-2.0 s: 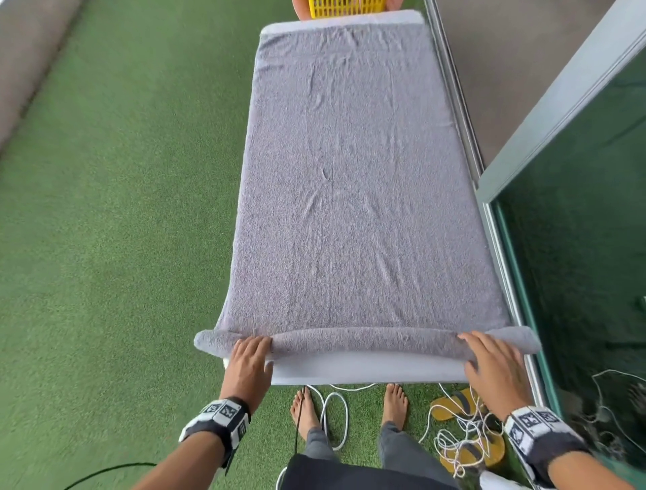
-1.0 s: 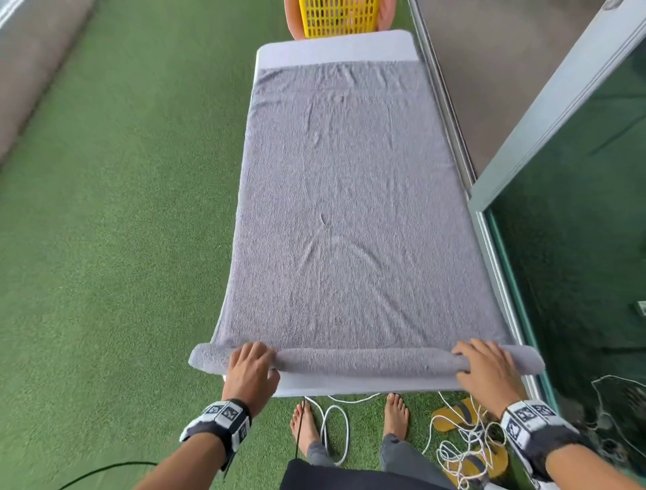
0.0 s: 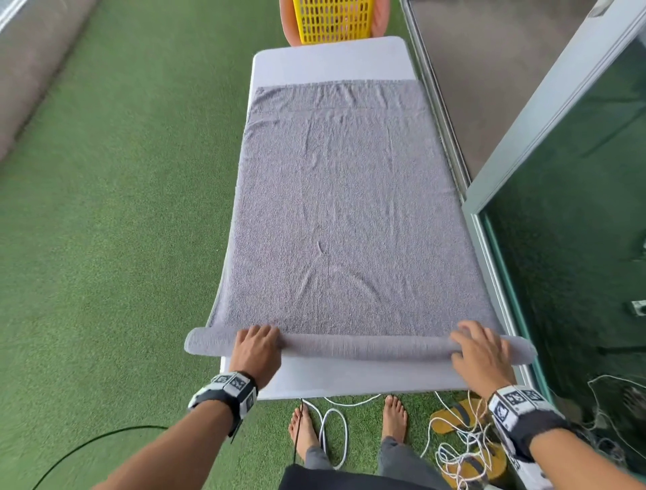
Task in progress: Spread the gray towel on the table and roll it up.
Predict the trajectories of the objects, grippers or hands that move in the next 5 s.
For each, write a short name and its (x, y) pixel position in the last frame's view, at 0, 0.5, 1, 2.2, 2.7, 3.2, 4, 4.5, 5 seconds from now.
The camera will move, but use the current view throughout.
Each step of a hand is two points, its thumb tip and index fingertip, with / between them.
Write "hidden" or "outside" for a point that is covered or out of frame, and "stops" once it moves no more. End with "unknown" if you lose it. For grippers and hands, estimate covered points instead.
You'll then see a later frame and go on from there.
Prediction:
gray towel: (353, 230) (352, 227) (353, 227) (359, 257) (360, 259) (356, 259) (358, 275) (360, 285) (359, 295)
left hand: (272, 344)/(279, 339) (272, 329)/(272, 316) (271, 322)/(273, 303) (280, 384)/(289, 371) (286, 373)/(287, 341) (268, 356)/(273, 334) (272, 380)/(280, 353) (277, 370)/(276, 352) (276, 384)/(271, 350)
right hand: (454, 352)/(444, 336) (448, 324)/(442, 308) (452, 318)/(446, 306) (455, 376)/(453, 348) (461, 376)/(458, 343) (444, 359)/(441, 327) (459, 368)/(452, 335) (455, 364)/(448, 337) (447, 379)/(439, 342)

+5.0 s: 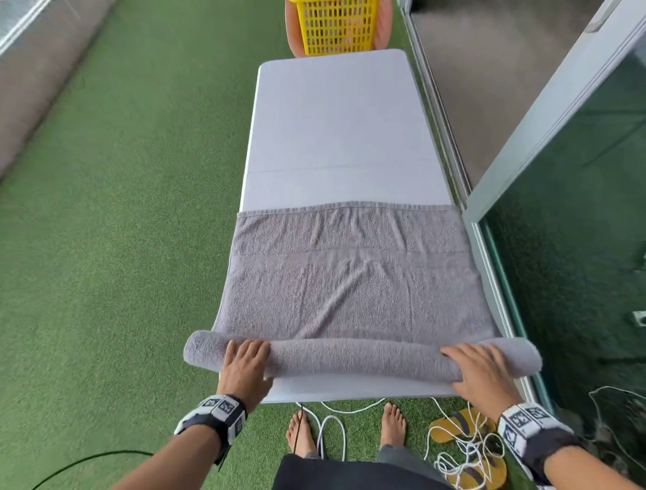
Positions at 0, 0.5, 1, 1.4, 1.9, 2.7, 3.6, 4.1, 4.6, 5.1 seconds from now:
gray towel: (358, 301) (359, 308) (360, 311) (362, 306) (361, 310) (361, 291) (341, 332) (306, 303) (234, 258) (225, 245)
left hand: (274, 388)/(270, 354) (280, 379)/(276, 344) (275, 374)/(269, 334) (277, 332)/(267, 304) (271, 328)/(262, 300) (256, 300)/(261, 275) (323, 413)/(328, 398) outside unknown
right hand: (445, 386)/(437, 349) (437, 381)/(435, 341) (443, 371)/(443, 335) (436, 331)/(444, 312) (438, 332)/(447, 302) (443, 312)/(446, 278) (316, 362)/(373, 330) (301, 325)/(328, 297) (227, 272)/(260, 247) (213, 258)/(251, 235)

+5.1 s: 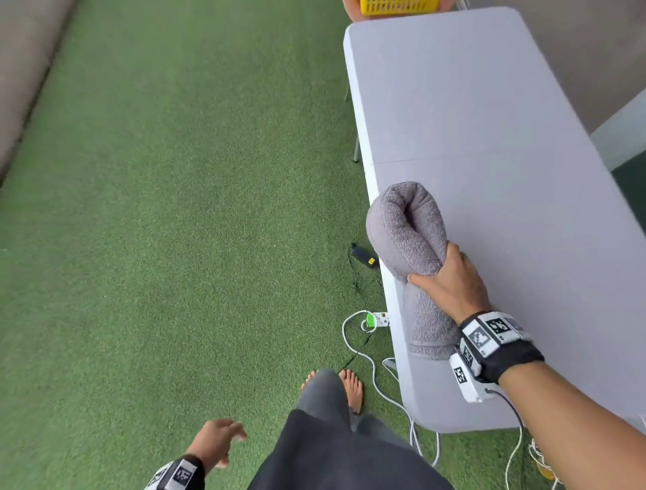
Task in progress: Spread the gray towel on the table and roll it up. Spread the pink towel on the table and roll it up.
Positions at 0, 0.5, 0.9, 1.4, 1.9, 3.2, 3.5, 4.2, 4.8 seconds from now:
gray towel: (416, 261) (404, 219) (374, 157) hidden hidden outside outside outside outside
left hand: (238, 434)/(241, 446) (234, 419)/(225, 435) unknown
right hand: (410, 277)/(445, 248) (401, 231)/(434, 203) (362, 151)/(392, 129) unknown

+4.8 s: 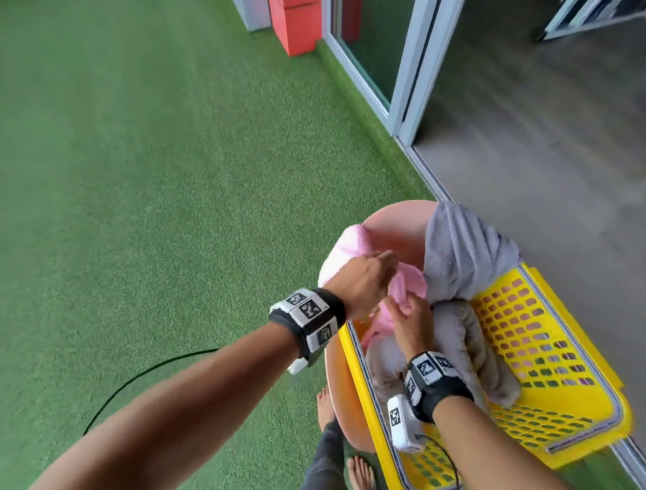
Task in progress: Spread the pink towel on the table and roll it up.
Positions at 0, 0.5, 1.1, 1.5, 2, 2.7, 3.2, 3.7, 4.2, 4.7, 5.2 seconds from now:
pink towel: (389, 283) (294, 309) outside outside outside outside outside outside outside outside outside
left hand: (391, 266)/(389, 273) outside/(49, 162) outside outside outside outside outside outside outside outside outside
right hand: (384, 296)/(393, 310) (438, 240)/(419, 250) outside outside outside outside outside outside outside outside unknown

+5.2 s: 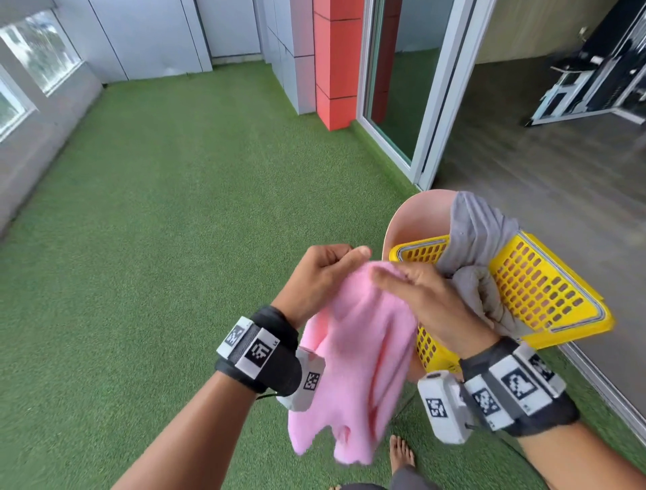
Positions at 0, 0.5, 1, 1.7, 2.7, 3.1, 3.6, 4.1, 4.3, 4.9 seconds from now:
pink towel: (358, 354) (358, 352) (364, 337) (352, 351) (357, 324) (358, 313) (342, 317) (338, 339) (350, 322) (386, 315)
left hand: (369, 251)/(350, 280) (379, 266)/(355, 296) (368, 263)/(345, 292) (364, 251)/(347, 275) (370, 236)/(337, 261) (360, 238)/(346, 261) (366, 244)/(358, 262) (349, 257)/(341, 280) (355, 268)/(339, 295) (364, 296)/(340, 325)
right hand: (366, 275)/(371, 293) (372, 277)/(375, 297) (397, 234)/(386, 249) (351, 281)/(371, 294) (383, 224)/(375, 242) (376, 215)/(371, 235) (381, 235)/(369, 235) (342, 294)/(360, 312) (383, 233)/(385, 260) (457, 222)/(449, 235)

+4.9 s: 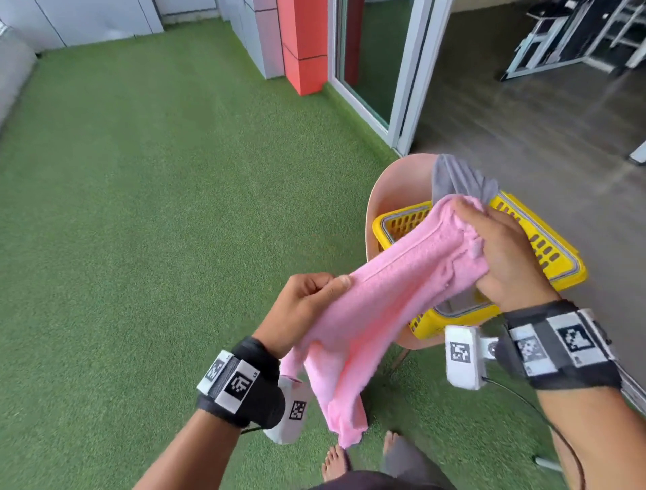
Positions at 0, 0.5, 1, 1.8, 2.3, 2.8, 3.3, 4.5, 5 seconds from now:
pink towel: (378, 298) (469, 375) (548, 489) (588, 404) outside outside outside hidden hidden
left hand: (355, 281)/(331, 312) (515, 350)/(468, 373) outside outside outside outside outside unknown
right hand: (449, 195)/(440, 208) (565, 334)/(552, 351) outside outside outside outside outside unknown

